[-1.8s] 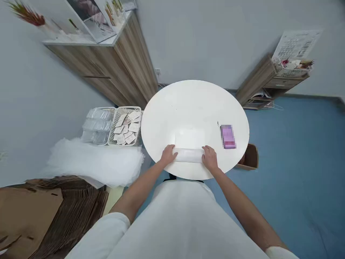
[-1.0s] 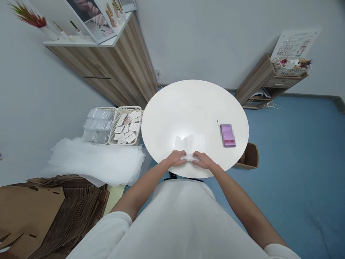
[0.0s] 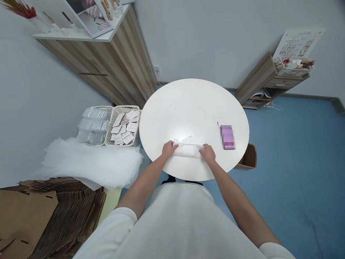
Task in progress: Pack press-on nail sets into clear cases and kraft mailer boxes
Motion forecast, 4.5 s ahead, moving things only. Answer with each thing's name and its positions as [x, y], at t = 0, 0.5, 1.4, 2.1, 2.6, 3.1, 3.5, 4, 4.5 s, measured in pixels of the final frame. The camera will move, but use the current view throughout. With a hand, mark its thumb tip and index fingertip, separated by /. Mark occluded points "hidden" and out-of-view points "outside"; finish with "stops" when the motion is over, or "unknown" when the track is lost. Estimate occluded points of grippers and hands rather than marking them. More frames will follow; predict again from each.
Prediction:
left hand: [177, 145]/[175, 146] [187, 158]/[190, 154] [189, 165]/[193, 157] [188, 169]/[194, 162] [178, 158]/[170, 154] [180, 152]/[175, 151] [179, 156]/[179, 154] [185, 155]/[185, 155] [193, 167]/[194, 158]
right hand: [201, 150]/[203, 147] [199, 154]/[207, 148] [197, 154]/[198, 152] [198, 157]/[196, 148] [191, 158]/[190, 147] [191, 158]/[189, 148] [191, 158]/[189, 148] [189, 159]/[187, 149] [190, 151]/[189, 149]

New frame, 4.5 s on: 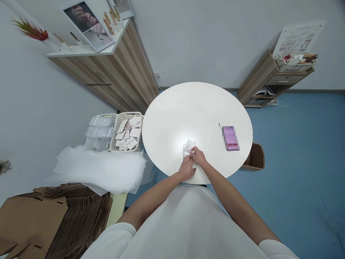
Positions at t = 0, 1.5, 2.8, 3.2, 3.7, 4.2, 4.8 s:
white foam-wrapped nail case: [188, 150] [190, 163] [189, 155] [188, 155] [184, 152] [154, 133] [152, 132]
left hand: [196, 170]/[196, 161] [189, 171]/[190, 164] [185, 156]/[181, 151] [182, 157]/[179, 157] [179, 154]/[177, 153] [152, 141]/[150, 135] [152, 142]/[149, 135]
right hand: [192, 153]/[191, 152] [192, 170]/[192, 166] [195, 167]/[192, 156] [197, 158]/[196, 156] [188, 153]/[189, 151] [158, 136]/[160, 134] [157, 133]/[158, 132]

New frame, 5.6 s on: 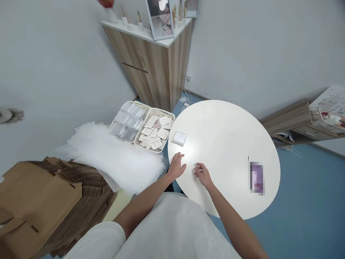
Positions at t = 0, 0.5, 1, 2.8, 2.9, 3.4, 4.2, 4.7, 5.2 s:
kraft mailer box: [38, 201] [38, 201] [38, 201] [15, 208] [25, 199] [85, 172] [219, 181] [223, 177] [223, 174]
left hand: [185, 164]/[185, 157] [171, 196]/[168, 188] [101, 223]/[101, 214] outside [4, 247]/outside [68, 199]/[72, 191] [196, 177]/[199, 165] [203, 175]/[205, 174] [209, 195]/[210, 182]
right hand: [196, 168]/[196, 165] [188, 181]/[187, 179] [128, 200]/[128, 192] [37, 189]/[52, 174] [44, 185]/[59, 170] [106, 175]/[110, 166] [243, 198]/[237, 189] [241, 195]/[238, 187] [241, 187]/[247, 181]

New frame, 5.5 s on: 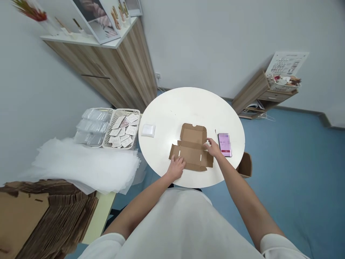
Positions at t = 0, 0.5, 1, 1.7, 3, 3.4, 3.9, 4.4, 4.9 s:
kraft mailer box: [192, 149] [191, 149] [193, 152] [189, 152] [187, 154] [186, 153] [187, 149] stops
left hand: [182, 171]/[186, 164] [183, 167]/[188, 159] [185, 168]/[189, 149] [179, 165]/[168, 151] [175, 160]/[173, 159] [174, 160]/[172, 158] [184, 172]/[183, 149] [186, 169]/[184, 148] [188, 170]/[185, 148]
right hand: [205, 144]/[206, 139] [204, 142]/[201, 141] [205, 149]/[203, 146] [195, 170]/[193, 149] [191, 175]/[188, 153] [191, 174]/[188, 153] [191, 170]/[188, 150] [205, 159]/[213, 151] [200, 160]/[201, 155]

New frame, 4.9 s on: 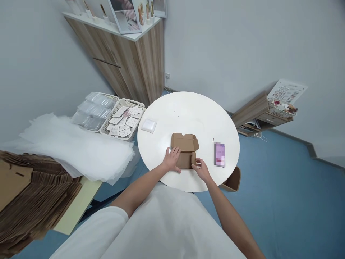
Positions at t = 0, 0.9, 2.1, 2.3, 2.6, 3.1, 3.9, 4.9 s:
white foam-wrapped nail case: [149, 126] [149, 126] [149, 126] [149, 126] [149, 126] [148, 123] [161, 135] [201, 156]
kraft mailer box: [184, 151] [189, 152] [192, 147] stops
left hand: [181, 173]/[182, 150] [174, 162]/[175, 160] [173, 167]/[171, 162] [165, 165]/[164, 161] [145, 142]/[143, 137] [147, 129]/[144, 125] [160, 145]/[160, 141] [183, 156]/[185, 152]
right hand: [194, 165]/[196, 160] [197, 165]/[198, 163] [205, 164]/[205, 161] [199, 164]/[198, 160] [164, 147]/[164, 145] [154, 127]/[158, 127] [170, 146]/[173, 142] [193, 160]/[192, 157]

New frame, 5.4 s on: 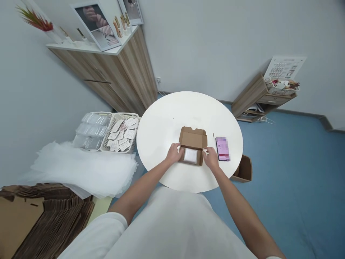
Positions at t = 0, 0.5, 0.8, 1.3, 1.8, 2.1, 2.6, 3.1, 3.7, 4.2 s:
kraft mailer box: [192, 147] [192, 144] [191, 143] [188, 152] [188, 155] [188, 153] [189, 154] [189, 156] [189, 156] [188, 159]
left hand: [183, 149]/[181, 145] [178, 134]/[184, 138] [175, 133]/[182, 137] [175, 140]/[179, 146] [179, 145]/[180, 149] [179, 138]/[180, 145] [180, 156]/[176, 149] [178, 160]/[177, 157] [182, 164]/[180, 154] [178, 158]/[177, 160]
right hand: [203, 152]/[203, 148] [209, 138]/[203, 139] [206, 144]/[202, 141] [209, 146]/[203, 147] [207, 147]/[202, 150] [204, 144]/[201, 148] [199, 159]/[202, 153] [198, 162]/[199, 162] [199, 164]/[200, 159] [201, 157]/[200, 162]

